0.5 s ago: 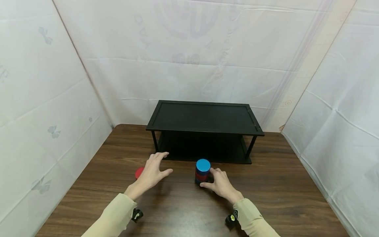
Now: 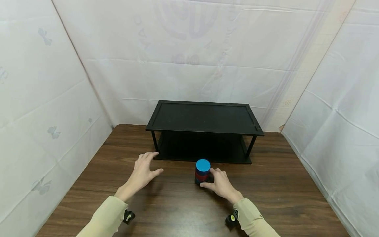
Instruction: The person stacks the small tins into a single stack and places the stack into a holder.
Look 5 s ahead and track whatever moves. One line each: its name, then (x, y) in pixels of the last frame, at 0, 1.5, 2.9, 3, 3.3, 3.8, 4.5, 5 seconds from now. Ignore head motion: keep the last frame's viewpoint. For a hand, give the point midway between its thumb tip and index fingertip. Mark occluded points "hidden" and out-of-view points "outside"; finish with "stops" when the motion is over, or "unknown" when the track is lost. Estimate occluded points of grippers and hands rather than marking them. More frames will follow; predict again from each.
small round red tin: (142, 174) (142, 174) (144, 175) (144, 175) (144, 175) (143, 175) (146, 172) (150, 170)
left hand: (156, 162) (143, 171) (140, 175) (140, 175) (140, 176) (138, 175) (141, 173) (144, 170)

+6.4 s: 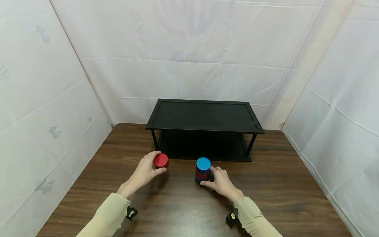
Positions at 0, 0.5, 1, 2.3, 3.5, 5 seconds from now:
small round red tin: (161, 162) (166, 160) (172, 159) (182, 157) (192, 155) (203, 159)
left hand: (158, 162) (163, 160) (169, 158) (179, 156) (189, 155) (201, 159)

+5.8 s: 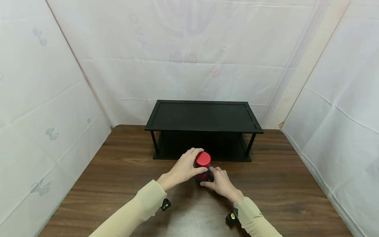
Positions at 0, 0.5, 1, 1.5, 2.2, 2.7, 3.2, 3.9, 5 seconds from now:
small round red tin: (203, 161) (203, 161) (203, 161) (203, 161) (203, 161) (202, 160) (202, 159) (201, 153) (203, 142)
stack of blue and red tins: (203, 176) (203, 176) (203, 176) (203, 176) (202, 174) (201, 174) (201, 172) (200, 167) (201, 157)
left hand: (201, 160) (198, 162) (194, 170) (196, 175) (197, 176) (196, 176) (196, 175) (195, 170) (196, 159)
right hand: (198, 178) (198, 179) (197, 176) (197, 176) (197, 176) (197, 176) (196, 176) (196, 171) (197, 161)

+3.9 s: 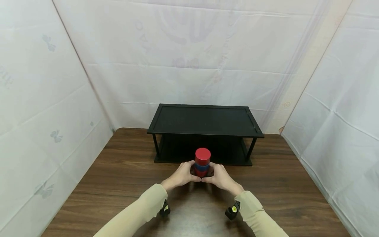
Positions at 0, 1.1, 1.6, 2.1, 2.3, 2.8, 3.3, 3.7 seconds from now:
small round red tin: (203, 157) (204, 145) (205, 141) (206, 136) (206, 134) (207, 130) (207, 126) hidden
stack of blue and red tins: (201, 170) (203, 160) (203, 156) (204, 151) (204, 150) (205, 146) (205, 143) hidden
left hand: (196, 173) (197, 162) (197, 159) (198, 156) (198, 154) (198, 150) (199, 147) unknown
right hand: (197, 174) (198, 164) (199, 160) (199, 157) (199, 155) (200, 152) (200, 148) unknown

